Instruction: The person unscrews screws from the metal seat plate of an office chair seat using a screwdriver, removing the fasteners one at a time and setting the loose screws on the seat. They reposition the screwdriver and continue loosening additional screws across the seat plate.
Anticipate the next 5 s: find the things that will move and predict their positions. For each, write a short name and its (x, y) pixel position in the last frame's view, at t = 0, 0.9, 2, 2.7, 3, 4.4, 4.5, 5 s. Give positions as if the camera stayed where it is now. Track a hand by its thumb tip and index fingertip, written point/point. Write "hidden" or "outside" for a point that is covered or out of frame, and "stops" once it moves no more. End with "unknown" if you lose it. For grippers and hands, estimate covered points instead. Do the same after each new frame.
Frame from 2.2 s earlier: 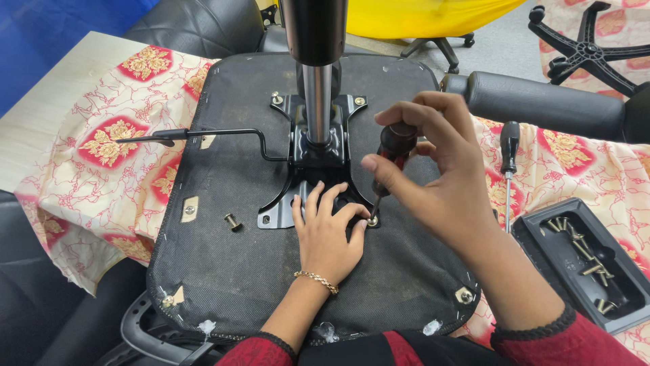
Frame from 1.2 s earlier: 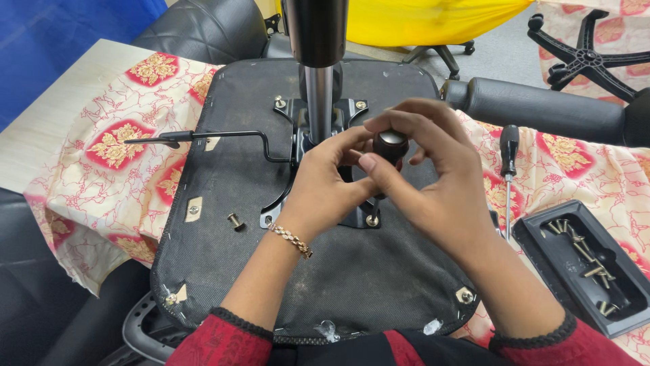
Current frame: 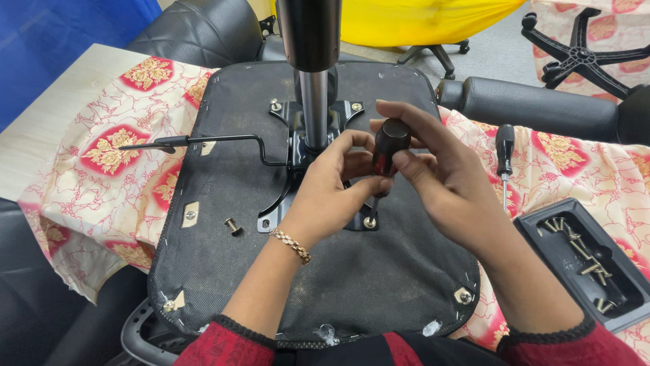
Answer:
red and black screwdriver: (385, 163) (391, 160) (396, 163) (395, 167) (398, 161) (404, 161) (403, 163) (409, 161)
left hand: (390, 187)/(381, 152) (407, 177)/(396, 140) (391, 159)/(396, 131) (395, 172)/(395, 140) (403, 181)/(409, 144) (404, 183)/(405, 147) (404, 180)/(402, 143) (357, 207)/(366, 197)
right hand: (397, 162)/(389, 112) (397, 151)/(409, 105) (422, 142)/(413, 107) (400, 147)/(404, 119) (426, 148)/(414, 113) (424, 152)/(416, 112) (400, 154)/(410, 114) (397, 156)/(422, 113)

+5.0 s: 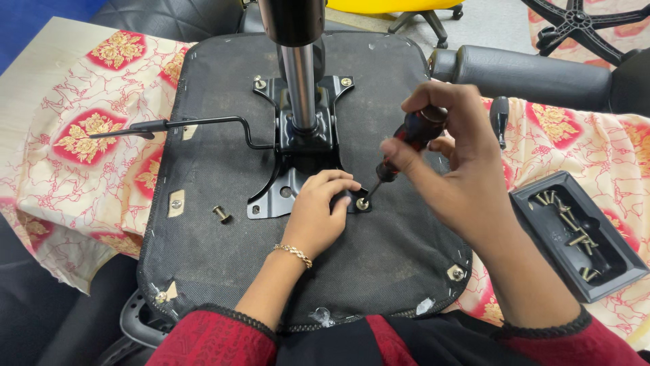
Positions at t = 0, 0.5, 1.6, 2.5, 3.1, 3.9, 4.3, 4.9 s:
red and black screwdriver: (401, 151) (399, 154) (390, 151) (404, 154) (396, 152) (391, 146) (389, 156) (388, 146)
left hand: (348, 197)/(357, 187) (364, 210)/(358, 202) (402, 172)/(396, 132) (410, 173)/(406, 133) (398, 163)/(395, 124) (388, 153)/(399, 109) (395, 167)/(397, 119) (388, 158)/(392, 127)
right hand: (389, 146)/(414, 100) (383, 145)/(409, 94) (394, 141)/(403, 97) (415, 123)/(413, 105) (397, 136)/(409, 101) (410, 130)/(412, 88) (380, 133)/(387, 97) (392, 134)/(389, 88)

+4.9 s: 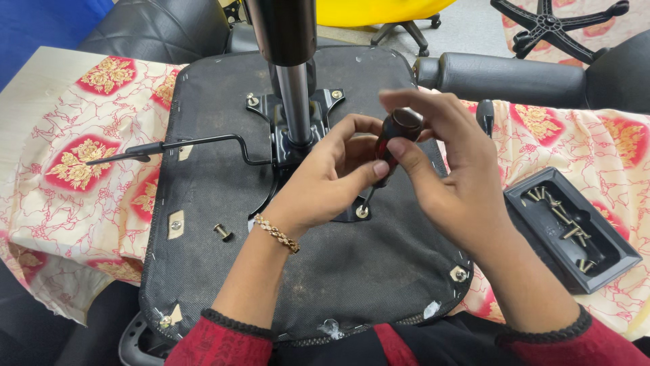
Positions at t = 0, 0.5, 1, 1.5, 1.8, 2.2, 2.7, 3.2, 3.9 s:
red and black screwdriver: (389, 156) (391, 156) (393, 162) (389, 158) (393, 163) (394, 158) (391, 156) (402, 154) (401, 157)
left hand: (389, 167)/(390, 136) (400, 178)/(398, 138) (409, 181)/(416, 138) (413, 185)/(406, 142) (405, 177)/(393, 139) (387, 173)/(390, 135) (409, 186)/(390, 137) (372, 223)/(375, 204) (379, 224)/(369, 205)
right hand: (393, 144)/(388, 100) (402, 141)/(406, 92) (395, 143)/(405, 91) (396, 140)/(408, 85) (384, 156)/(396, 110) (410, 145)/(409, 102) (414, 144)/(408, 99) (403, 151)/(424, 83) (387, 170)/(420, 102)

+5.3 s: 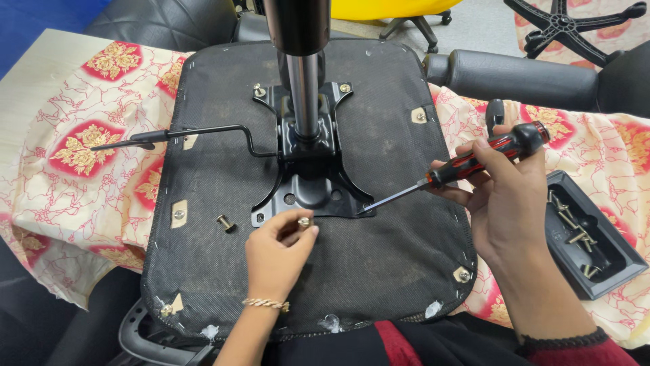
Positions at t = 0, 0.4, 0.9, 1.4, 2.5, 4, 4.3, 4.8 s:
red and black screwdriver: (462, 167) (444, 171) (443, 174) (485, 180) (527, 219) (556, 235) (552, 233) (536, 225)
brass screw with washer: (304, 223) (247, 251) (248, 246) hidden (248, 240) stops
left hand: (314, 227)/(310, 211) (253, 255)/(249, 243) (253, 248)/(251, 233) (297, 245)/(297, 233) (444, 290)/(457, 273) (445, 287)/(456, 255) (445, 286)/(460, 262) (444, 287)/(459, 262)
right hand: (479, 147)/(499, 131) (462, 150)/(477, 131) (460, 155)/(479, 141) (489, 170)/(515, 130) (514, 224)/(548, 182) (548, 228)/(576, 196) (550, 208)/(583, 204) (536, 209)/(550, 193)

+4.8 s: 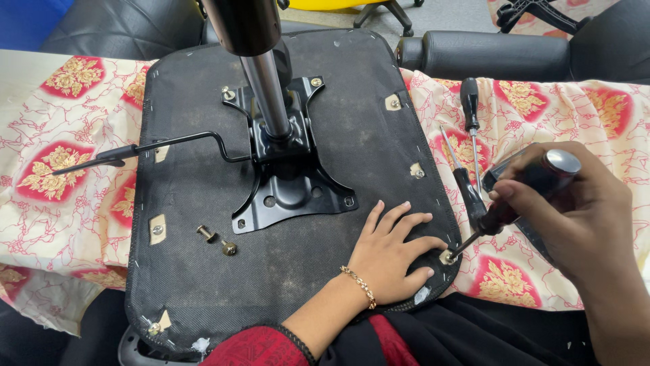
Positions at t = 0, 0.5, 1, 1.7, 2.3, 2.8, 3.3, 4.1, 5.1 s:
red and black screwdriver: (509, 206) (499, 200) (496, 199) (500, 194) (495, 202) (495, 200) (493, 196) (483, 193) (496, 193)
left hand: (429, 275)/(442, 249) (428, 275)/(442, 251) (428, 275)/(441, 250) (427, 275)/(441, 251) (428, 275)/(442, 250) (427, 276)/(441, 250) (429, 224)/(437, 212) (511, 220)/(494, 186) (502, 220)/(503, 167)
right hand: (508, 190)/(520, 173) (516, 181)/(533, 142) (509, 172)/(526, 142) (547, 160)/(536, 127) (502, 162)/(518, 139) (509, 160)/(512, 137) (531, 159)/(523, 133) (513, 169)/(521, 140) (527, 161)/(538, 136)

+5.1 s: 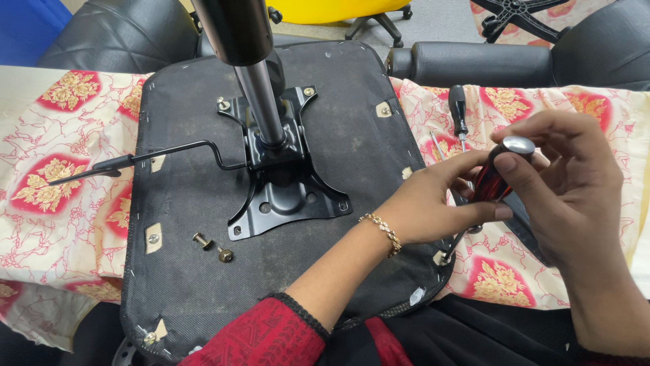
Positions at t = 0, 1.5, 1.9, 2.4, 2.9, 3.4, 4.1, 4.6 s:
left hand: (492, 219)/(492, 168) (502, 218)/(495, 176) (498, 212)/(490, 171) (494, 212)/(492, 165) (495, 212)/(492, 161) (496, 220)/(500, 173) (464, 233)/(466, 194) (438, 260)/(446, 252)
right hand: (513, 161)/(522, 137) (513, 169)/(515, 137) (496, 166)/(503, 139) (503, 171)/(500, 137) (496, 181)/(498, 141) (500, 182)/(500, 141) (531, 176)/(526, 139) (534, 177)/(514, 135)

